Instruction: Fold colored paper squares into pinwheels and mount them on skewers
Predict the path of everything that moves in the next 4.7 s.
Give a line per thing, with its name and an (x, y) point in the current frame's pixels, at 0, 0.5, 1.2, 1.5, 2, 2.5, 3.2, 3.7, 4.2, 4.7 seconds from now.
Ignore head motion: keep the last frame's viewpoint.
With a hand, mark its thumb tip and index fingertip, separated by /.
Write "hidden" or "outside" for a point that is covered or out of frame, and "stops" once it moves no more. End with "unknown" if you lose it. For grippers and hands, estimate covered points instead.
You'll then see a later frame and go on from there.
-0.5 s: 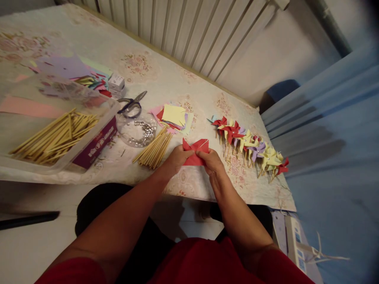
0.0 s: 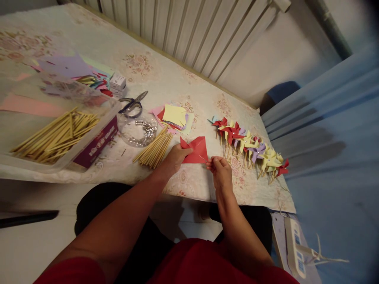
right hand: (213, 157)/(212, 158) (204, 167)/(201, 163) (200, 158)/(200, 154) (200, 156)/(199, 158) stops

